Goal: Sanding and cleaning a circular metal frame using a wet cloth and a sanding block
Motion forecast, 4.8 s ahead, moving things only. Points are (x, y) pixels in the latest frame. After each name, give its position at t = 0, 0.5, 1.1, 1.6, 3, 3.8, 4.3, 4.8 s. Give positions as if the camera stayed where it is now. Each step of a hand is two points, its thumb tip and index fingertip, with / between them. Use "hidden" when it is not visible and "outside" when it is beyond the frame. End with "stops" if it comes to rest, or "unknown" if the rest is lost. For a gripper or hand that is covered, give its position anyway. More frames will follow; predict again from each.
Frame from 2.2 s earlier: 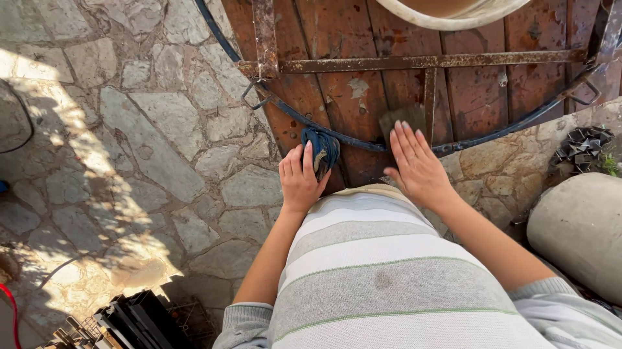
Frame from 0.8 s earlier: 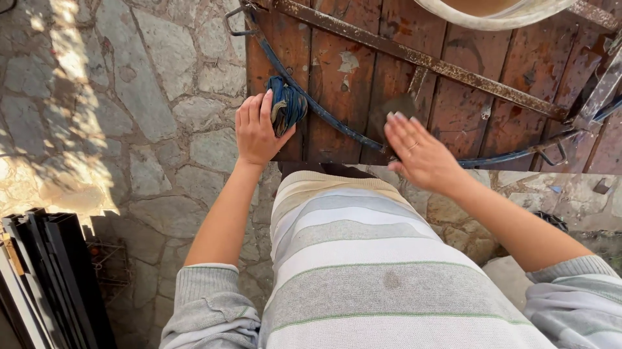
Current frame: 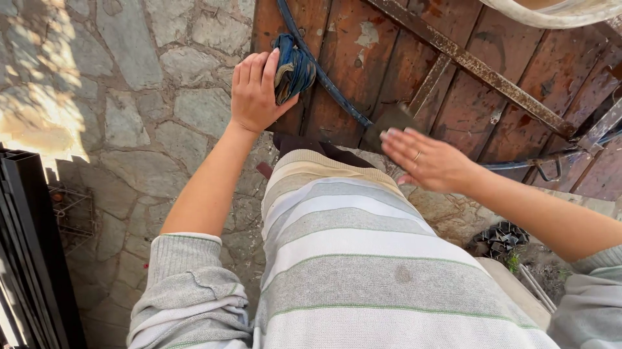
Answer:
crumpled blue cloth: (294, 66) (295, 66) (296, 67) (294, 66) (280, 58) (291, 61) (292, 63) (293, 66)
dark sanding pad: (387, 128) (426, 72) (416, 91) (449, 53) (399, 107) (415, 84) (444, 59) (427, 78)
left hand: (299, 87)/(277, 53) (301, 87)/(277, 51) (302, 88)/(277, 52) (303, 90)/(277, 53) (298, 66)/(254, 54) (297, 58)/(259, 63) unknown
right hand: (397, 182)/(383, 145) (411, 134)/(416, 85) (411, 150)/(407, 103) (432, 114)/(438, 66) (408, 159)/(395, 120) (412, 145)/(404, 100) (438, 110)/(431, 71) (428, 133)/(420, 96)

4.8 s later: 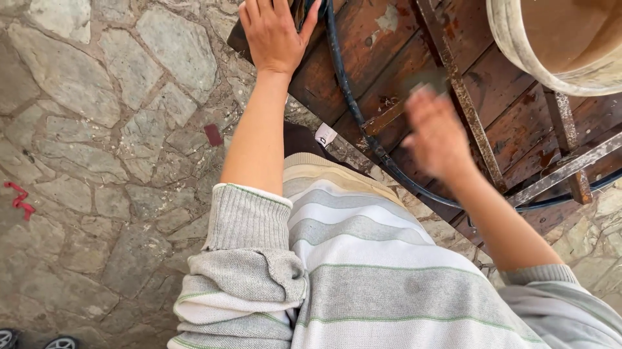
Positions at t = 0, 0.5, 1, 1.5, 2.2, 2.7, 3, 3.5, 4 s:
crumpled blue cloth: (309, 8) outside (308, 3) (308, 2) outside outside stops
dark sanding pad: (425, 85) (392, 102) (376, 117) (442, 72) (377, 110) (458, 73) (591, 38) outside hidden
right hand: (403, 139)/(412, 99) (384, 152)/(387, 111) (379, 158)/(381, 115) (407, 130)/(417, 90) (375, 153)/(380, 113) (472, 101)/(477, 68) outside outside unknown

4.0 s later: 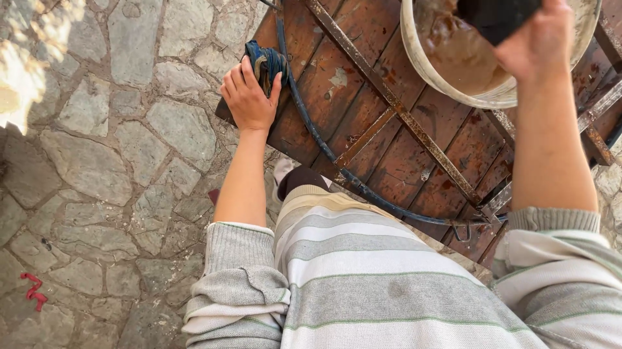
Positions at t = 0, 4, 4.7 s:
crumpled blue cloth: (267, 64) (274, 83) (274, 76)
dark sanding pad: hidden (355, 123) (341, 133)

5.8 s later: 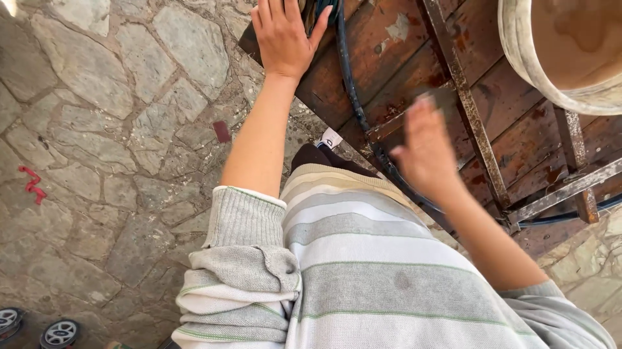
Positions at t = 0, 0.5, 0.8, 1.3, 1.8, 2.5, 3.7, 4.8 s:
crumpled blue cloth: (321, 10) (319, 12) (318, 13) (318, 6) (319, 14) (314, 3) outside outside
dark sanding pad: (431, 105) (437, 68) (464, 70) (406, 103) (471, 75) (462, 64) (438, 91) (445, 89)
right hand: (389, 148)/(407, 102) (389, 120)/(414, 77) (405, 115)/(430, 75) (377, 141)/(397, 98) (387, 127)/(436, 74) (376, 127)/(428, 70) (388, 127)/(446, 78) (393, 122)/(450, 76)

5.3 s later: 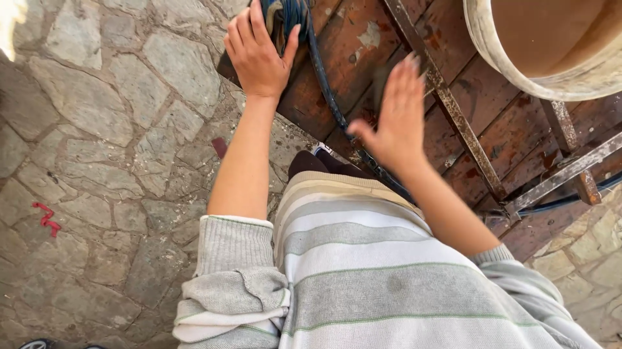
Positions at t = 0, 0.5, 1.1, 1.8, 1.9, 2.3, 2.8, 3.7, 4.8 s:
dark sanding pad: (390, 81) (412, 91) (379, 105) (363, 106) (392, 104) (400, 96) (370, 105) (395, 102) (396, 91)
right hand: (356, 126)/(407, 65) (365, 128)/(416, 72) (341, 149)/(382, 85) (330, 148)/(371, 82) (345, 147)/(391, 88) (344, 145)/(390, 85) (322, 156)/(365, 93) (334, 163)/(374, 102) (329, 149)/(372, 91)

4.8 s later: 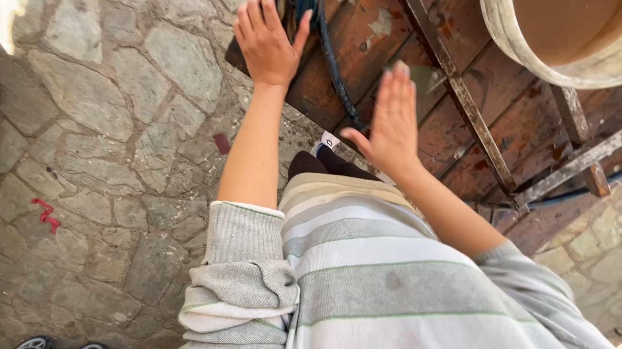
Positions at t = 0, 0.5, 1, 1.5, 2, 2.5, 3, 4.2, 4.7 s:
crumpled blue cloth: (296, 12) (299, 7) (296, 5) (297, 5) (295, 3) (295, 8) (302, 23) outside outside
dark sanding pad: (410, 83) (395, 100) (476, 72) (431, 1) (455, 55) (435, 45) outside outside outside
left hand: (311, 16)/outside (311, 15)/outside (311, 14)/outside (309, 16)/outside (308, 20)/outside (310, 22)/outside (307, 49)/(283, 5) outside outside
right hand: (341, 143)/(385, 84) (331, 148)/(372, 89) (395, 94)/(455, 51) (360, 36)/outside (384, 74)/(444, 29) (372, 65)/(432, 22) outside outside outside

